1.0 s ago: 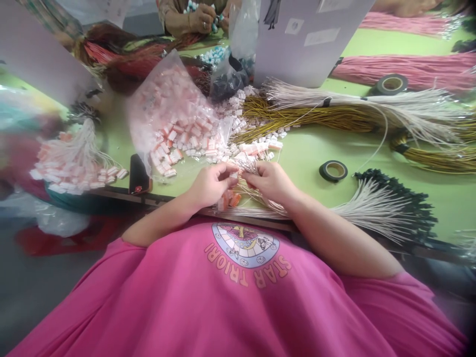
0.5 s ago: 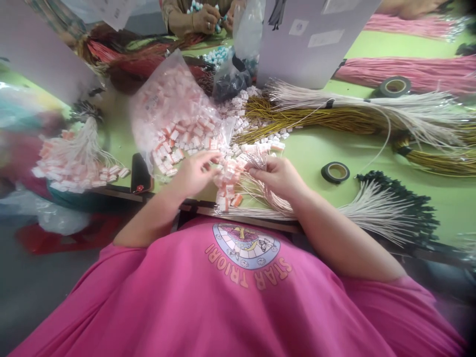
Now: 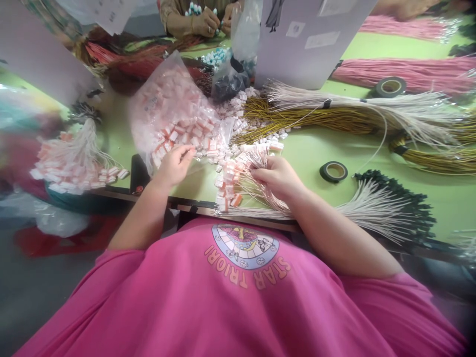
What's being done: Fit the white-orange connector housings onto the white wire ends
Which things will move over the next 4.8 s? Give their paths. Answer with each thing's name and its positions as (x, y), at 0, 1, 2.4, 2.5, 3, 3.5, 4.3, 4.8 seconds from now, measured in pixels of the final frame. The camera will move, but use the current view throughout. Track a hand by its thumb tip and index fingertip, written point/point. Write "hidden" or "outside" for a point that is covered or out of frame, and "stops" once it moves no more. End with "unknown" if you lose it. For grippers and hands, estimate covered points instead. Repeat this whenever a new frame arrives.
white-orange connector housing: (191, 151) (237, 178) hidden hidden hidden hidden hidden hidden
left hand: (195, 152)/(197, 153) (244, 184)/(243, 174) (183, 163)/(182, 158) (184, 162)/(181, 159) (231, 174)/(232, 174) (238, 177)/(238, 171) (239, 179)/(239, 173) (239, 181)/(240, 175)
right hand: (253, 175)/(260, 178) (248, 178)/(252, 184) (251, 176)/(257, 180) (253, 177)/(260, 179) (248, 176)/(252, 180) (246, 181)/(251, 185) (250, 183)/(257, 185) (252, 184)/(259, 187)

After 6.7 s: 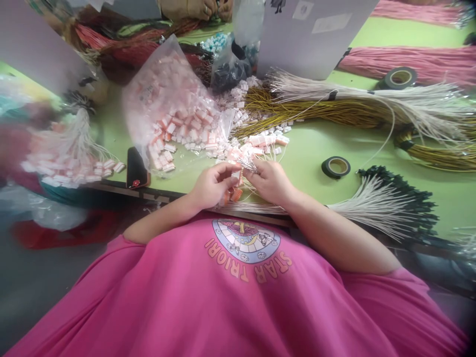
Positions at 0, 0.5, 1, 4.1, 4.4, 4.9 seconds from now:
bunch of white wires with connector housings: (254, 182) (255, 183) (253, 183) (249, 170) (249, 174) (251, 177)
clear plastic bag of white-orange connectors: (173, 102) (173, 102) (173, 102) (163, 104) stops
left hand: (239, 178)/(240, 170) (237, 176)/(239, 169) (237, 179)/(241, 173) (135, 84)/(122, 59) (181, 157)/(177, 149) (202, 161)/(205, 155)
right hand: (245, 172)/(256, 178) (248, 173)/(257, 178) (242, 175)/(244, 179) (248, 161)/(251, 171) (249, 167)/(251, 173) (248, 172)/(254, 176)

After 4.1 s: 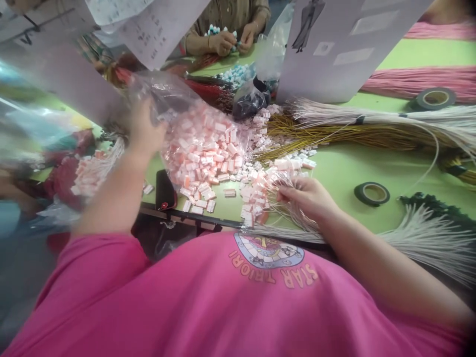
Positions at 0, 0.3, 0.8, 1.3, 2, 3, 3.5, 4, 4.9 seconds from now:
bunch of white wires with connector housings: (278, 198) (279, 202) (282, 206) (285, 212) (284, 212) (286, 212) (283, 212) (282, 208) (285, 213)
white-orange connector housing: hidden hidden (233, 187) (259, 200) (262, 202) (265, 204) (265, 203) hidden hidden
white-orange connector housing: hidden hidden hidden hidden hidden hidden hidden (207, 191) (260, 203)
left hand: (171, 121)/(162, 102) (208, 181)/(204, 174) (231, 189)/(233, 182) (264, 203)/(262, 194) (270, 207)/(268, 201) (272, 207)/(273, 204) (271, 205)/(272, 203) (213, 210)/(215, 200) (270, 211)/(264, 194)
right hand: (278, 189)/(280, 199) (279, 196)/(281, 201) (279, 201)/(285, 205) (280, 206)/(284, 209) (278, 204)/(283, 210) (276, 204)/(286, 209) (275, 204)/(279, 209) (281, 195)/(283, 202) (279, 203)/(295, 212)

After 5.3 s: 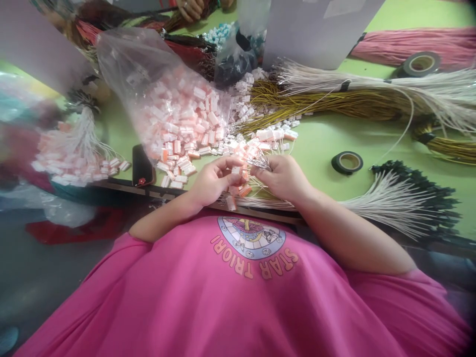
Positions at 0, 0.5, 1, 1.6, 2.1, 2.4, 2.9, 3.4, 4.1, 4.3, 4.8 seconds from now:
white-orange connector housing: hidden hidden hidden hidden hidden (200, 158) (238, 168) (239, 170) hidden hidden hidden
white-orange connector housing: hidden hidden hidden hidden hidden hidden hidden hidden hidden (205, 166) (226, 178)
left hand: (244, 174)/(241, 165) (245, 177)/(241, 168) (247, 177)/(244, 169) (247, 177)/(249, 171) (194, 171)/(193, 172) (207, 167)/(205, 163) (243, 170)/(244, 163) (248, 174)/(247, 166) (227, 165)/(230, 153) (211, 169)/(210, 163) (223, 174)/(229, 167)
right hand: (253, 170)/(269, 178) (250, 170)/(263, 179) (249, 171)/(260, 179) (249, 172)/(257, 179) (258, 161)/(263, 170) (258, 168)/(265, 172) (254, 169)/(264, 180) (256, 173)/(267, 180) (255, 162)/(259, 168) (256, 164)/(260, 169) (257, 172)/(267, 175)

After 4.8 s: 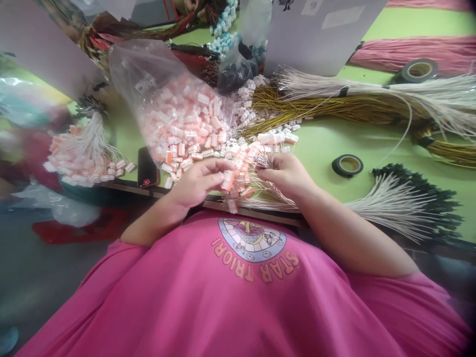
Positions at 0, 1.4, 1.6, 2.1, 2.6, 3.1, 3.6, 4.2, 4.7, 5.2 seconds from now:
white-orange connector housing: (228, 179) (243, 172) (244, 174) hidden hidden hidden hidden hidden hidden hidden
white-orange connector housing: hidden hidden hidden hidden (194, 152) (237, 175) (242, 175) (244, 174) hidden hidden
left hand: (225, 175)/(231, 169) (248, 177)/(247, 170) (249, 177)/(248, 173) (195, 166)/(195, 158) (195, 161)/(201, 155) (244, 183)/(244, 164) (247, 180)/(246, 170) (248, 180)/(249, 177) (203, 146)/(214, 143) (231, 172)/(228, 158)
right hand: (258, 173)/(267, 177) (253, 173)/(264, 178) (253, 174)/(259, 179) (257, 165)/(257, 166) (258, 169)/(267, 174) (256, 171)/(270, 179) (257, 172)/(269, 178) (252, 175)/(264, 181) (257, 165)/(261, 173) (258, 169)/(269, 176)

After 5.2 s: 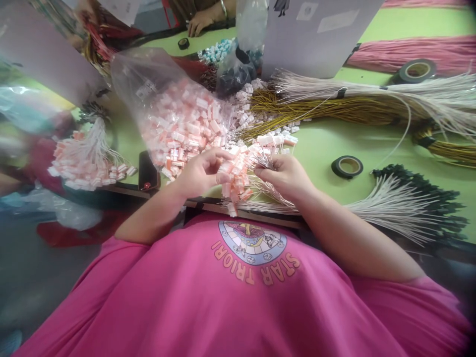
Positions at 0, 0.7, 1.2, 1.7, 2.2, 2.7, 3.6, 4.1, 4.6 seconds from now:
white-orange connector housing: (224, 173) (240, 175) (239, 177) (241, 177) hidden hidden hidden hidden hidden
white-orange connector housing: hidden hidden hidden hidden hidden (208, 161) (237, 176) (241, 179) hidden
left hand: (229, 175)/(226, 161) (248, 181)/(244, 171) (243, 180)/(242, 171) (246, 182)/(244, 177) (216, 166)/(219, 158) (211, 169)/(213, 161) (243, 180)/(243, 170) (248, 184)/(251, 177) (192, 175)/(194, 170)

